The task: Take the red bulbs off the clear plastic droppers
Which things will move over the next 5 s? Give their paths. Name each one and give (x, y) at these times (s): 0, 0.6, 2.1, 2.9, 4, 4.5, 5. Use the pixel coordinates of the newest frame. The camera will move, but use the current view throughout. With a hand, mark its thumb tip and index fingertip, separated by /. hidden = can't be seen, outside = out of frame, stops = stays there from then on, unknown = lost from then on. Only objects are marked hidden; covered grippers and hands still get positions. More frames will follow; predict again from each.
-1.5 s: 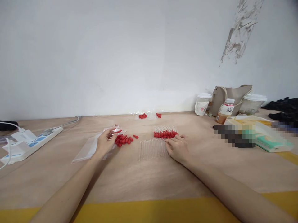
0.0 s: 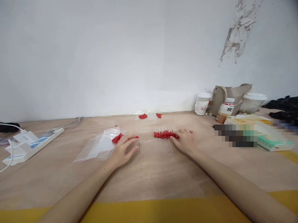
red rubber bulb: (177, 136) (174, 131) (156, 156) (178, 139) (175, 142) stops
clear dropper tube: hidden (171, 128) (148, 156) (138, 142) hidden hidden hidden
red rubber bulb: hidden hidden hidden hidden (177, 134) (177, 132) (160, 147)
clear dropper tube: hidden hidden hidden hidden hidden (172, 128) (149, 147)
left hand: (136, 147)/(139, 140) (146, 162)/(146, 138) (144, 154)/(146, 155) (130, 147)/(135, 143) (137, 150)/(141, 145) (137, 149)/(141, 143) (142, 150)/(145, 143)
right hand: (173, 136)/(173, 135) (173, 130)/(170, 130) (159, 156)/(159, 158) (181, 141)/(179, 140) (177, 134)/(177, 134) (175, 131)/(175, 134) (165, 148)/(162, 147)

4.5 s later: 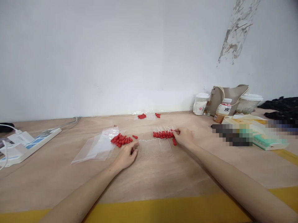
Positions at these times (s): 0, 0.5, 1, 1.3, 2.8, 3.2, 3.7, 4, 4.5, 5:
red rubber bulb: (176, 132) (160, 147) (157, 153) (155, 155) (170, 143) stops
clear dropper tube: (171, 128) (148, 147) (146, 153) (146, 155) hidden hidden hidden hidden hidden hidden
red rubber bulb: hidden hidden hidden hidden (175, 134) (176, 134) (175, 129) (158, 146) (157, 154) (157, 155)
clear dropper tube: hidden hidden hidden hidden hidden (172, 129) (169, 125) (148, 141) (147, 154) (148, 155)
left hand: (136, 149)/(140, 143) (141, 150)/(145, 143) (146, 154)/(148, 153) (144, 154)/(147, 154) (143, 160)/(140, 143) (142, 156)/(140, 142) (137, 150)/(136, 136) (140, 149)/(143, 140) (147, 153)/(149, 153) (146, 155)/(148, 155)
right hand: (174, 131)/(174, 133) (165, 148)/(162, 147) (157, 155)/(155, 152) (157, 155)/(157, 156) (178, 134)/(178, 134) (175, 135)/(173, 134) (177, 131)/(174, 129) (163, 148)/(158, 145) (156, 157)/(154, 153) (157, 155)/(158, 158)

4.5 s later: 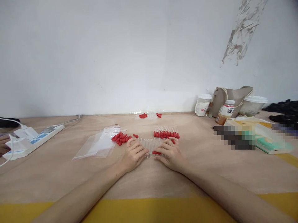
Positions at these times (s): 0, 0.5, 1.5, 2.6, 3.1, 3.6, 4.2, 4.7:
red rubber bulb: (157, 153) (157, 155) (178, 141) stops
clear dropper tube: (147, 152) (147, 154) (134, 144) hidden hidden hidden hidden hidden
red rubber bulb: hidden hidden (177, 135) (177, 134) (164, 141) (155, 151) (156, 154) (162, 152)
clear dropper tube: hidden hidden hidden (173, 129) (153, 140) (145, 151) (147, 154) (144, 152)
left hand: (147, 152)/(148, 152) (146, 153)/(148, 154) (131, 146)/(133, 146) (140, 149)/(141, 144) (139, 147)/(141, 138) (145, 151)/(146, 152) (146, 154)/(146, 156) (140, 152)/(140, 153)
right hand: (155, 156)/(154, 152) (157, 154)/(157, 157) (177, 141)/(179, 142) (176, 135)/(175, 135) (169, 141)/(166, 141) (160, 153)/(156, 150) (156, 155)/(155, 155) (163, 151)/(162, 153)

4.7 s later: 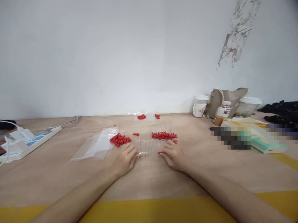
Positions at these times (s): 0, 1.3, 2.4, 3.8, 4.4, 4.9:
red rubber bulb: (160, 153) (178, 141) stops
clear dropper tube: (142, 153) (134, 145) hidden hidden hidden hidden
red rubber bulb: hidden (175, 136) (175, 131) (154, 156) (164, 147) (181, 134)
clear dropper tube: hidden hidden (170, 126) (145, 156) (140, 150) (132, 142)
left hand: (138, 153)/(138, 155) (132, 147)/(136, 142) (134, 147)/(136, 140) (143, 155)/(145, 156) (135, 151)/(137, 151) (127, 143)/(132, 141)
right hand: (161, 152)/(160, 154) (181, 137)/(182, 138) (176, 134)/(176, 133) (155, 157)/(156, 157) (166, 148)/(164, 149) (181, 136)/(181, 135)

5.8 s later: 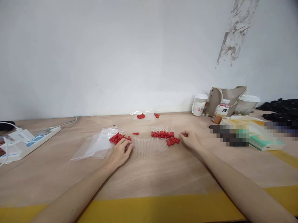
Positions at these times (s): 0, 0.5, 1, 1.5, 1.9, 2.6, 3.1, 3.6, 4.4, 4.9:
red rubber bulb: (173, 134) (175, 134) (178, 130) (161, 148) (158, 152) (158, 155) (183, 131) (179, 138) (177, 139) (178, 140)
clear dropper tube: hidden (172, 129) (177, 122) (147, 148) (148, 152) (148, 155) (128, 138) (131, 144) hidden hidden
left hand: (132, 144)/(132, 146) (131, 145)/(132, 144) (132, 146)/(133, 144) (140, 151)/(142, 141) (145, 152)/(146, 152) (143, 154)/(146, 155) (125, 141)/(129, 140) (129, 142)/(131, 142) (131, 144)/(132, 142) (132, 145)/(133, 142)
right hand: (180, 134)/(179, 136) (171, 132)/(174, 135) (177, 127)/(177, 132) (162, 149)/(160, 146) (158, 153)/(156, 151) (161, 155)/(159, 156) (183, 132)/(180, 130) (179, 137)/(181, 138) (178, 137)/(179, 139) (177, 133)/(179, 136)

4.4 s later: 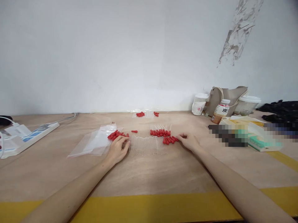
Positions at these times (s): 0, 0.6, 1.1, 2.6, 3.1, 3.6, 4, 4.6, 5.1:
red rubber bulb: hidden (169, 133) (171, 130) (154, 156) (176, 134) (176, 135) (174, 138) hidden hidden
clear dropper tube: hidden hidden (170, 125) (144, 156) (130, 135) (131, 141) hidden hidden hidden
left hand: (129, 142)/(130, 140) (130, 143)/(131, 140) (130, 144)/(132, 141) (141, 154)/(144, 154) (126, 141)/(131, 137) (131, 142)/(133, 139) (135, 150)/(134, 141) (132, 149)/(137, 142) (134, 154)/(139, 144)
right hand: (177, 136)/(177, 138) (175, 132)/(178, 135) (170, 125)/(171, 128) (153, 158)/(157, 159) (173, 135)/(170, 134) (175, 134)/(177, 135) (174, 136)/(175, 138) (172, 131)/(172, 134) (168, 129)/(170, 135)

